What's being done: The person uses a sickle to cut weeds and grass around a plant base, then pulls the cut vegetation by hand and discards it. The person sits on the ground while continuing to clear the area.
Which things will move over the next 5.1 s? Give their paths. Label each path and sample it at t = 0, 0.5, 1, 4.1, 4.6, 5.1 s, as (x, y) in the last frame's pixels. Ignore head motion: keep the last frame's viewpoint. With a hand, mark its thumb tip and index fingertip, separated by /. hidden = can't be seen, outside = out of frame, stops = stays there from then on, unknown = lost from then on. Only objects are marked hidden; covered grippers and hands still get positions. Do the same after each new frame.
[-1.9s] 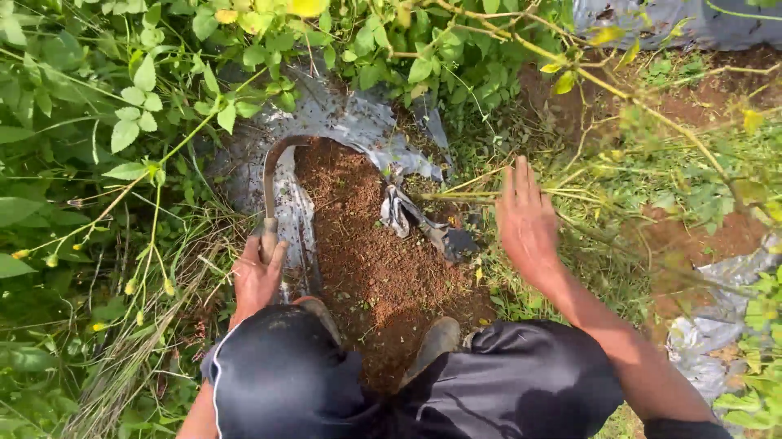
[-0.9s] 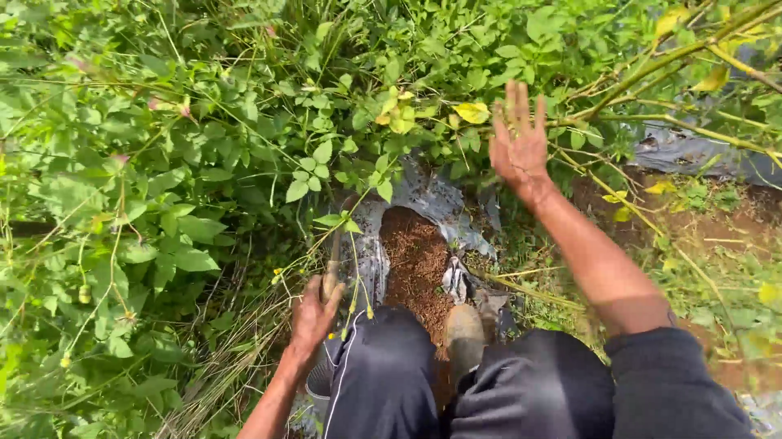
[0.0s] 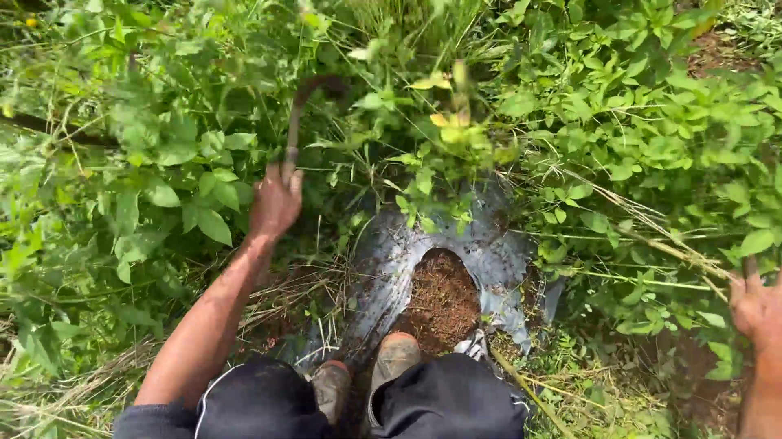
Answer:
sickle with wooden handle: (291, 149) (222, 176) (195, 191) (106, 254) (87, 302) (279, 278)
bunch of cut weeds and grass: hidden hidden hidden hidden (392, 162) (348, 140)
branching woody plant with yellow leaves: (733, 278) (744, 280) outside (700, 343) stops
left hand: (299, 172)/(290, 176) (220, 220)/(211, 217) (202, 211)/(202, 246) (158, 262)/(182, 266) (160, 296)/(172, 311) (299, 294)/(301, 306)
right hand: (734, 266)/(749, 254) (738, 269)/(760, 252) (699, 278)/(733, 248) (368, 231)/(352, 225) (386, 163)/(381, 155) (358, 170)/(352, 164)

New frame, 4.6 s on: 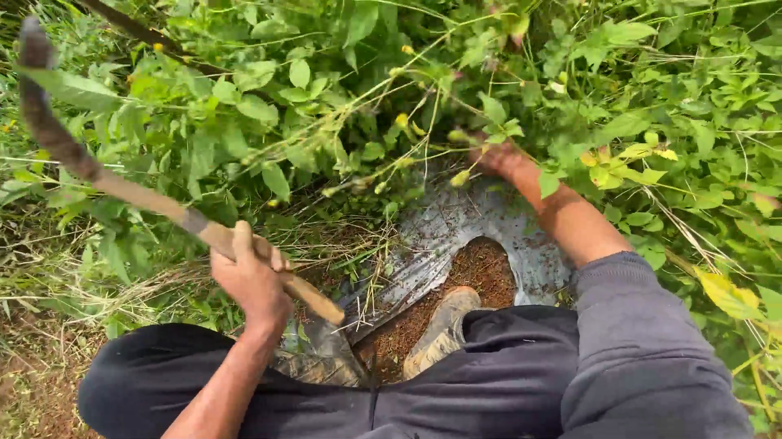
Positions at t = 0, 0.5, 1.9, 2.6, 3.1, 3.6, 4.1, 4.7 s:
sickle with wooden handle: (186, 217) (344, 230) (403, 198) (385, 153) (414, 165) (464, 186) (480, 224) (445, 261)
bunch of cut weeds and grass: (470, 134) (427, 100) (581, 142) (648, 128) (608, 192) (617, 224) (591, 248) (579, 255)
left hand: (246, 226)/(256, 243) (361, 250)/(359, 261) (417, 222)/(412, 230) (400, 186)/(393, 196) (428, 203)/(417, 209) (464, 213)/(457, 220) (473, 250)/(466, 247) (433, 301)/(423, 301)
right hand: (464, 134)/(461, 124) (428, 135)/(424, 127) (574, 136)/(544, 126) (617, 114)/(624, 74) (556, 167)/(569, 194) (551, 220)/(573, 222) (532, 244)/(540, 232) (545, 240)/(551, 230)

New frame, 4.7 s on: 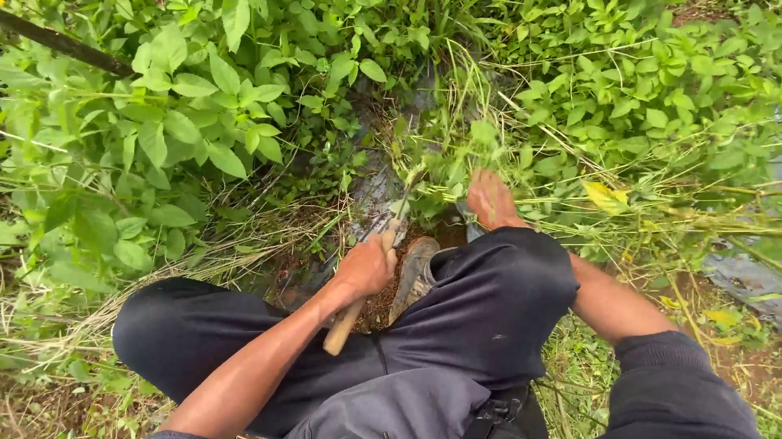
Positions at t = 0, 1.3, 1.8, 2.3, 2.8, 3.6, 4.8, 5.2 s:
sickle with wooden handle: (397, 219) (439, 154) (423, 210) (357, 203) (289, 149) (412, 166) (433, 179) (433, 210)
bunch of cut weeds and grass: (507, 189) (514, 198) (519, 197) (502, 206) (518, 122) (526, 182) (510, 199) (521, 216)
left hand: (396, 257)/(387, 260) (437, 182)/(431, 186) (428, 239)/(416, 241) (370, 244)/(355, 255) (316, 185)/(317, 195) (413, 192)/(409, 198) (430, 204)/(420, 207) (431, 232)/(426, 223)
right hand: (477, 184)/(480, 174) (490, 194)/(488, 190) (501, 198)/(501, 204) (483, 218)/(484, 206) (500, 134)/(504, 134) (509, 173)/(511, 182) (489, 205)/(491, 206) (509, 212)/(507, 212)

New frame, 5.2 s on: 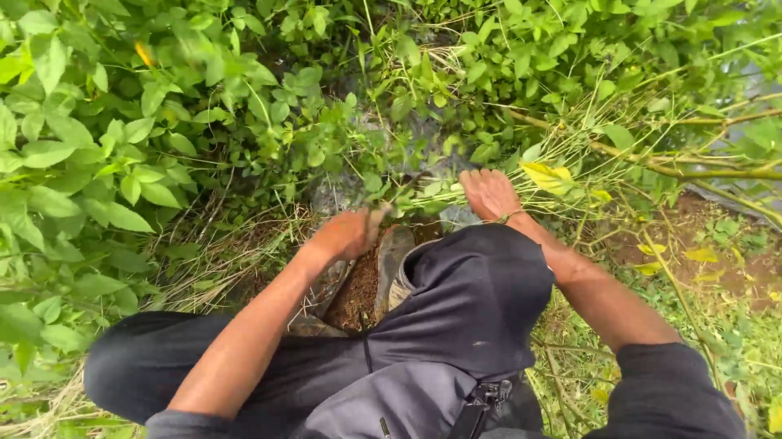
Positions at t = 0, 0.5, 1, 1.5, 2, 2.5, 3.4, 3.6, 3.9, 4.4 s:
sickle with wooden handle: (384, 210) (198, 124) (205, 119) (260, 136) (272, 159) (270, 182) (249, 155) (205, 108) (117, 104) (157, 96)
bunch of cut weeds and grass: (489, 187) outside (382, 29) (298, 80) (290, 107) (241, 115) (295, 104) outside outside (443, 37)
left hand: (384, 235)/(380, 223) (228, 156)/(236, 175) (234, 132)/(248, 147) (290, 144)/(289, 157) (298, 162)/(280, 159) (290, 155)/(285, 156) (311, 182)/(275, 167) (257, 143)/(234, 135) (160, 118)/(166, 111) (160, 98)/(187, 109)
right hand: (476, 185)/(473, 186) outside unknown

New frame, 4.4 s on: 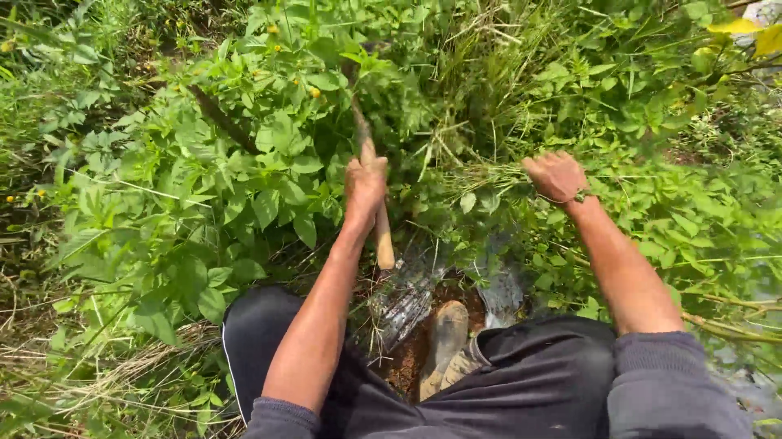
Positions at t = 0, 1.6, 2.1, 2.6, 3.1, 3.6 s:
sickle with wooden handle: (367, 146) (510, 142) (500, 180) (482, 177) (443, 216) (455, 194)
bunch of cut weeds and grass: (544, 177) (558, 145) (544, 168) (507, 189) (498, 196) (507, 202)
left hand: (376, 148)/(372, 161) (511, 158)/(495, 160) (505, 196)/(485, 194) (455, 194)/(457, 186) (441, 232)/(446, 211) (436, 214)/(434, 196)
right hand: (538, 172)/(536, 171) (514, 148)/(508, 129) (520, 174)/(521, 166) (474, 189)/(483, 183) (470, 196)/(473, 198) (481, 194)/(481, 200)

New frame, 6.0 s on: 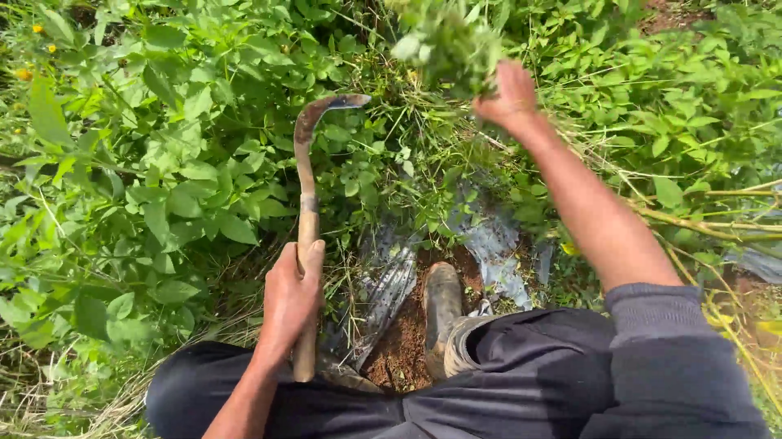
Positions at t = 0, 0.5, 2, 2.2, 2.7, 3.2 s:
sickle with wooden handle: (308, 202) (314, 179) (538, 132) (521, 163) (459, 185) (496, 185)
bunch of cut weeds and grass: (483, 67) (460, 126) (574, 177) (565, 178) (563, 169) (585, 138)
left hand: (318, 249)/(319, 271) (333, 221)/(332, 244) (529, 159)/(514, 163) (526, 185)/(508, 188) (457, 217)/(444, 224) (509, 200)/(490, 215)
right hand: (482, 112)/(479, 115) (425, 120)/(430, 127) (544, 173)/(544, 178) (557, 171)/(565, 172) (545, 164)/(542, 174) (562, 145)/(558, 148)

